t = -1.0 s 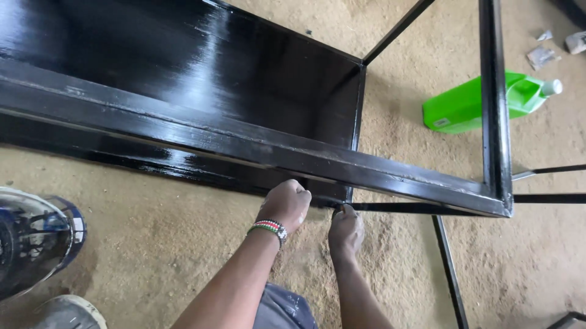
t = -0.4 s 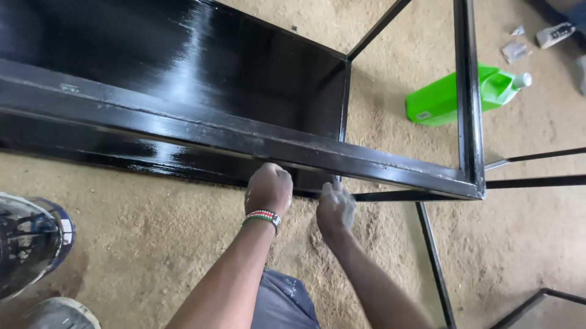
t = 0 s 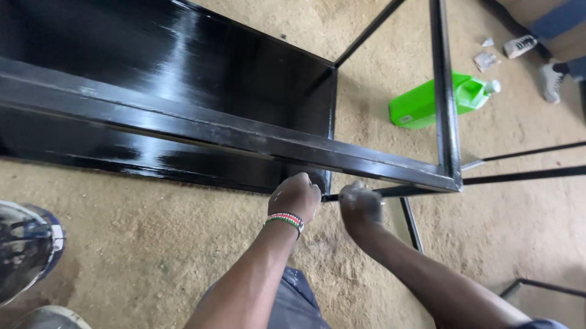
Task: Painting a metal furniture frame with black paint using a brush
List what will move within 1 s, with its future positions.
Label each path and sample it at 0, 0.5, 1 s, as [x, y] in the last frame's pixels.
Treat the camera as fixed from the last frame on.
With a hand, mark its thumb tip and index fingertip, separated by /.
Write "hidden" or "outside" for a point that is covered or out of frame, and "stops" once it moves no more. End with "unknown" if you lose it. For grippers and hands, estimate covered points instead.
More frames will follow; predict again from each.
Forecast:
paintbrush with orange handle: [362, 197] [432, 221] [327, 215]
left hand: [314, 181]/[311, 185] [337, 197]/[335, 205] [326, 211]/[320, 215]
right hand: [348, 196]/[350, 198] [433, 227]/[437, 214] [329, 214]/[332, 211]

